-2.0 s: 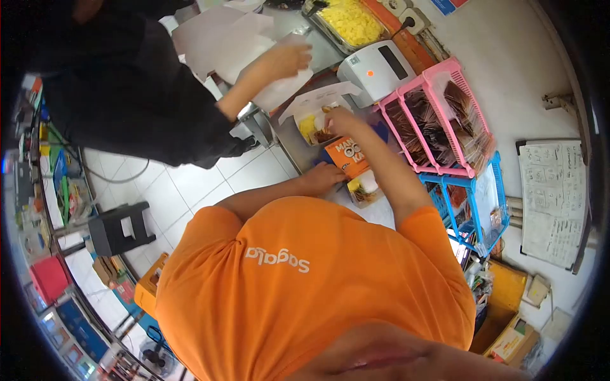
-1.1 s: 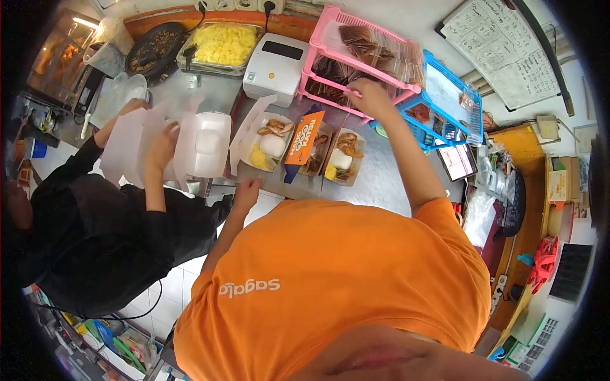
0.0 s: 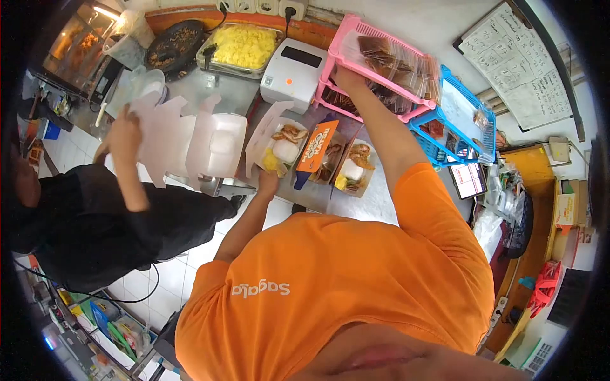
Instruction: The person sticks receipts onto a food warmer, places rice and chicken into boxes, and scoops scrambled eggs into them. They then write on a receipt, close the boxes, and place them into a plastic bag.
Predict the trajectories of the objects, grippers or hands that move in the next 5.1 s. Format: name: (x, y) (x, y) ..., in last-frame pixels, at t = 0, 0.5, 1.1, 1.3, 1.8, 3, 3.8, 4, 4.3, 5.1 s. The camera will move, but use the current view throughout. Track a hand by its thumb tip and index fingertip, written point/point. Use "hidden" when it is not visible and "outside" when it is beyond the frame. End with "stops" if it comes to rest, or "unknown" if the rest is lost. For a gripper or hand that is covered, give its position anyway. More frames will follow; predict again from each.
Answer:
orange Mang Katsu meal box: (355, 168) (355, 168) (355, 168) (355, 168) (355, 168) (410, 201) (411, 215) (409, 211) (409, 215) (415, 201)
orange Mang Katsu meal box: (281, 147) (304, 145) (344, 141) stops
dark sambal sachet: hidden hidden (348, 138) (337, 163) stops
brown sauce sachet: hidden hidden hidden hidden (382, 57) (446, 175) stops
left hand: (274, 169)/(266, 160) (293, 174)/(284, 160) (332, 187)/(323, 179) (314, 187)/(308, 181) (309, 182)/(306, 179) (419, 187)/(420, 181) (415, 233)/(421, 206) (413, 232)/(420, 208) (418, 230)/(429, 215) (426, 219)/(433, 212)
right hand: (331, 65)/(337, 57) (339, 73)/(339, 69) (352, 130)/(355, 129) (358, 125)/(362, 118) (389, 62)/(392, 55) (449, 196)/(445, 188) (434, 239)/(439, 217) (430, 234)/(431, 220) (428, 234)/(430, 223) (460, 253)/(459, 256)

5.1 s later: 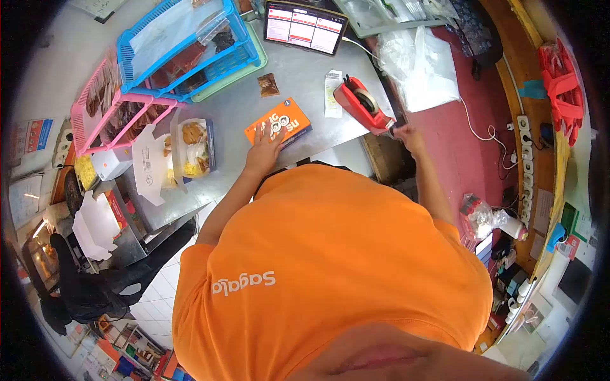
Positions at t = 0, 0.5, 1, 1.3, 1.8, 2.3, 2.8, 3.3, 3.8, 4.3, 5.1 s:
orange Mang Katsu meal box: (278, 125) (282, 115) (276, 131) (275, 131) (277, 94) stops
orange Mang Katsu meal box: (194, 147) (194, 147) (194, 147) (194, 147) (188, 146) (220, 149) (223, 156) (224, 159) (232, 153) (283, 142) (322, 128)
left hand: (282, 146)/(285, 130) (289, 131)/(275, 111) (273, 148)/(275, 132) (212, 173)/(179, 172) (169, 174)/(168, 166) (187, 138)/(191, 131) (204, 168)/(201, 150) (214, 183)/(208, 157) (231, 175)/(236, 161) (282, 165)/(289, 150) (324, 146)/(324, 126)
right hand: (396, 130)/(398, 135) (296, 119)/(297, 125) (303, 117)/(303, 106) (284, 150)/(265, 139) (185, 135)/(193, 114) (227, 122)/(229, 114) (236, 164)/(235, 141) (241, 177)/(231, 158) (370, 109)/(375, 107) (394, 128)/(395, 130) (335, 145)/(345, 143)

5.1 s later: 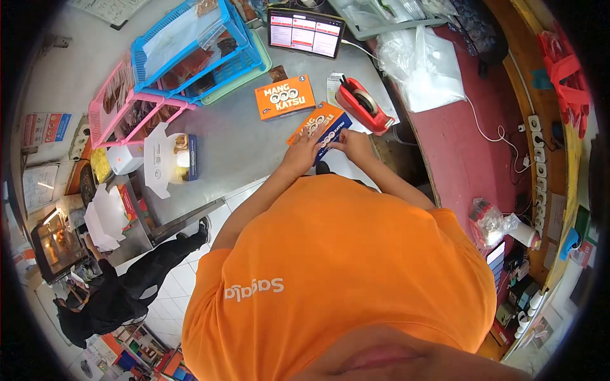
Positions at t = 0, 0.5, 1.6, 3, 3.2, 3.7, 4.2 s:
orange Mang Katsu meal box: (319, 129) (295, 149) (280, 74) stops
left hand: (320, 145)/(320, 126) (283, 166)/(280, 152) (187, 162)/(186, 155) (400, 121)/(394, 122) (415, 138)/(409, 137) (447, 202)/(440, 199) (435, 232)/(428, 229)
right hand: (331, 145)/(341, 143) (302, 169)/(284, 136) (278, 156)/(276, 135) (452, 253)/(451, 250) (466, 279)/(464, 276) (497, 306)/(497, 303) (520, 313)/(522, 311)

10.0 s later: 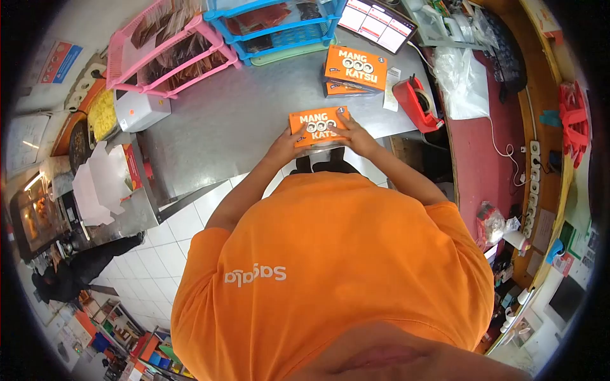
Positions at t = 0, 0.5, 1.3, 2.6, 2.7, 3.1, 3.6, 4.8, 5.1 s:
orange Mang Katsu meal box: (319, 128) (321, 121) (346, 113) (346, 116) (347, 121) stops
white paper receipt: (392, 89) (392, 89) (392, 89) (389, 83) (387, 94) (364, 116) stops
clear plastic bag: hidden hidden hidden hidden hidden hidden hidden (468, 75) (457, 82)
left hand: (312, 155)/(306, 124) (324, 145)/(335, 131) (352, 136)/(361, 122) (353, 135)/(356, 118) (359, 130)/(358, 111) (365, 125)/(365, 106) (362, 133)/(359, 105) (356, 116)/(351, 94) (352, 124)/(337, 111)
right hand: (338, 146)/(330, 125) (423, 108)/(427, 108) (440, 132)/(439, 134) (390, 101)/(389, 97) (389, 107)/(387, 102) (432, 107)/(435, 102) (442, 130)/(442, 131) (470, 73)/(472, 73) (463, 77)/(464, 80)

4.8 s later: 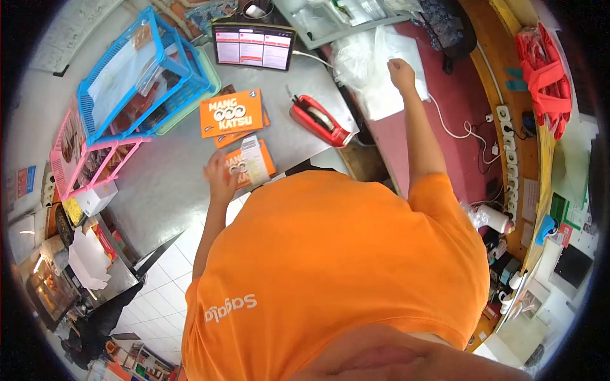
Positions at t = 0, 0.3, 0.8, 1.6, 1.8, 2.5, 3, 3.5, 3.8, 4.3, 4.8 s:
clear plastic bag: (383, 67) (383, 72) (394, 71) (170, 267) (187, 262) (159, 236) (150, 245) (152, 250) (147, 258) (157, 259) (162, 259)
left hand: (240, 172)/(228, 152) (231, 186)/(215, 177) (219, 210)/(208, 203) (175, 272)/(168, 257) (159, 294)/(159, 283) (153, 229)/(156, 218) (153, 247)/(151, 227) (146, 248)/(150, 232) (152, 249)/(158, 232) (152, 251)/(159, 235) (159, 256)/(168, 241)
right hand: (384, 64)/(390, 62) (389, 64)/(393, 67) (424, 49)/(419, 48) (146, 282)/(148, 269) (227, 187)/(221, 183) (189, 249)/(177, 235) (181, 240)/(175, 238) (179, 250)/(175, 245) (172, 270)/(150, 259) (170, 253)/(158, 254) (181, 253)/(179, 247)

